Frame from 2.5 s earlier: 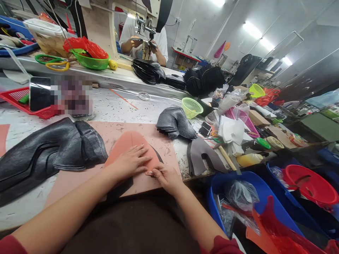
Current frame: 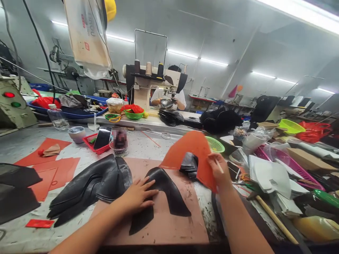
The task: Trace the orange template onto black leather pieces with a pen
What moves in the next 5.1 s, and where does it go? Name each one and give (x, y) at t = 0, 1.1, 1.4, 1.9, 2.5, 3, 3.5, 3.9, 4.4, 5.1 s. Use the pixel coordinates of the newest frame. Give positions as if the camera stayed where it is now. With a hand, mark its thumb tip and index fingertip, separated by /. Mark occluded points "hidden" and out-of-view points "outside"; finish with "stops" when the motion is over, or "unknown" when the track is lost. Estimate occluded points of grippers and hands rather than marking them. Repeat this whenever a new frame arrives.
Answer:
orange U-shaped template: (192, 144) (161, 181) (161, 181) (161, 182) (160, 175) (160, 175) (159, 174) (158, 170) (203, 151) (224, 148)
thin white pen: (219, 167) (194, 212) (180, 210) (187, 213) (193, 215) (201, 204) (186, 192) (175, 183) (218, 163) (250, 187)
black leather piece: (162, 181) hidden hidden hidden hidden hidden hidden hidden (200, 166) (195, 161)
black leather piece: (103, 175) (103, 175) (103, 175) (103, 175) (103, 175) (103, 175) (103, 175) (103, 175) (104, 175) (147, 166)
left hand: (151, 201)/(157, 190) (147, 211)/(152, 199) (147, 212)/(152, 199) (148, 212)/(152, 201) (171, 204)/(175, 193) (173, 203)/(175, 192) (172, 204)/(174, 193) (165, 194)/(165, 188) (89, 174)/(88, 174) (135, 169)/(135, 154)
right hand: (206, 159)/(206, 159) (188, 209)/(185, 210) (174, 209)/(168, 210) (151, 213)/(149, 220) (188, 212)/(183, 210) (196, 200)/(190, 202) (194, 195)/(192, 202) (172, 180)/(172, 180) (212, 161)/(213, 162) (238, 179)/(237, 179)

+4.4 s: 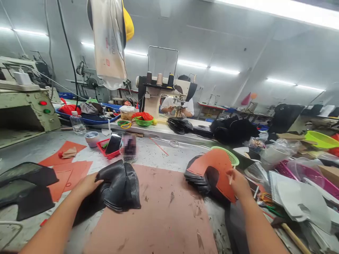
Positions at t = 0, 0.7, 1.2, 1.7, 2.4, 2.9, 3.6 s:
orange U-shaped template: (215, 162) (241, 161) (161, 188) (166, 188) (166, 190) (167, 190) (166, 182)
thin white pen: (233, 176) (274, 210) (180, 193) (196, 226) (188, 221) (194, 227) (201, 234)
black leather piece: (212, 178) (207, 172) stops
black leather piece: (114, 179) (156, 174) (161, 201) hidden hidden hidden hidden
left hand: (101, 177)/(100, 177) (144, 176)/(145, 161) (143, 190)/(147, 186) (152, 217)/(157, 205) (154, 220)/(159, 207) (154, 220)/(159, 208) (178, 216)/(182, 204)
right hand: (226, 173)/(227, 174) (259, 198)/(257, 199) (180, 191)/(176, 193) (187, 231)/(186, 222) (182, 219)/(176, 216) (160, 221)/(156, 228) (194, 227)/(189, 226)

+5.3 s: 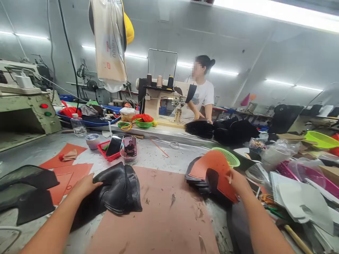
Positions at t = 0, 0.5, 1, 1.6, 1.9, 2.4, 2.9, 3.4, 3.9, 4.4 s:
orange U-shaped template: (213, 163) (239, 169) (228, 158) (169, 191) (170, 190) (169, 194) (169, 193) (170, 194) (171, 192) (170, 187)
thin white pen: (232, 177) (272, 210) (267, 221) (192, 208) (206, 230) (202, 232) (183, 229) (196, 239) (206, 248) (208, 245)
black leather piece: (213, 179) (208, 174) stops
black leather piece: (114, 180) (107, 170) (166, 198) (173, 206) (174, 206) hidden hidden hidden hidden hidden
left hand: (99, 177)/(95, 178) (99, 171)/(92, 172) (155, 196)/(162, 183) (150, 222)/(157, 207) (152, 214)/(159, 207) (151, 218)/(157, 210) (150, 219)/(157, 210) (148, 220)/(156, 211) (166, 211)/(166, 206) (180, 222)/(185, 208)
right hand: (226, 175)/(227, 176) (256, 198)/(259, 199) (249, 196)/(251, 196) (187, 215)/(185, 212) (196, 231)/(196, 228) (193, 229)/(192, 226) (173, 224)/(167, 224) (144, 231)/(142, 238) (197, 246)/(193, 241) (201, 237)/(194, 234)

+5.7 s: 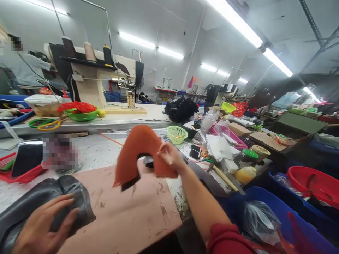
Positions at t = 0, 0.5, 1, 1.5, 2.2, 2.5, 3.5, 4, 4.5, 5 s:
orange U-shaped template: (144, 143) (175, 144) (198, 143) (137, 164) (126, 192) (124, 194) (125, 191) (125, 187) stops
thin white pen: (164, 147) (189, 159) (215, 177) (170, 175) (159, 198) (159, 205) (169, 214) (169, 216) (166, 206) (151, 214)
black leather piece: (130, 183) (161, 158) stops
black leather piece: (45, 196) (80, 197) (111, 198) (140, 199) hidden hidden hidden hidden hidden hidden
right hand: (159, 154)/(159, 153) (183, 156)/(185, 157) (206, 169)/(207, 170) (161, 177)/(161, 177) (153, 198)/(151, 199) (153, 203)/(149, 203) (162, 212)/(159, 213) (164, 210)/(157, 213) (164, 201)/(161, 208) (152, 210)/(150, 218)

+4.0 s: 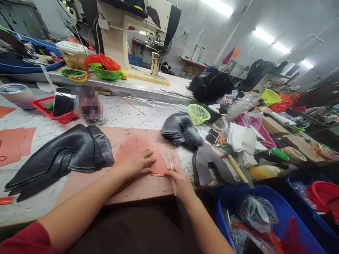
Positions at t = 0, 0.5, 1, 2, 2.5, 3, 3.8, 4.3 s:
orange U-shaped template: (138, 147) (138, 145) (138, 145) (181, 112) (210, 120) (191, 106) (138, 151) (137, 152)
thin white pen: (173, 179) (173, 170) (158, 173) (197, 124) (224, 150) (212, 156) (166, 165) (147, 174)
black leather piece: (70, 145) (70, 145) (70, 145) (58, 141) (51, 139) (137, 152) hidden hidden
right hand: (170, 173)/(163, 173) (172, 166)/(168, 170) (160, 170)/(157, 175) (192, 124)/(194, 124) (217, 144)/(217, 144) (197, 142)/(197, 140) (160, 163)/(158, 162) (139, 175)/(135, 177)

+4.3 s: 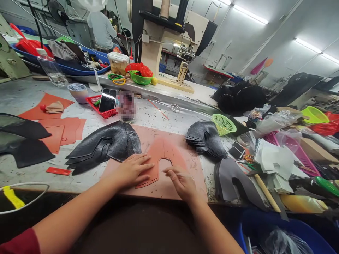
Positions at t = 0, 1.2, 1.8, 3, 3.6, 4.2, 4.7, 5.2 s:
orange U-shaped template: (164, 150) (164, 144) (165, 144) (209, 117) (233, 135) (234, 138) (234, 140) (243, 139)
thin white pen: (176, 171) (194, 185) (192, 175) (229, 134) (245, 162) (243, 166) (242, 170) (249, 176)
black leather piece: (110, 138) (110, 138) (110, 138) (109, 135) (103, 134) (109, 141) (108, 139) (103, 131)
left hand: (148, 176)/(152, 166) (173, 170)/(178, 162) (174, 171)/(178, 163) (89, 135)/(83, 135) (93, 126)/(79, 130) outside (89, 124)/(80, 125) (97, 138)/(87, 131)
right hand: (169, 171)/(163, 173) (189, 179)/(184, 178) (190, 172)/(186, 176) (220, 132)/(223, 133) (237, 157)/(238, 157) unknown

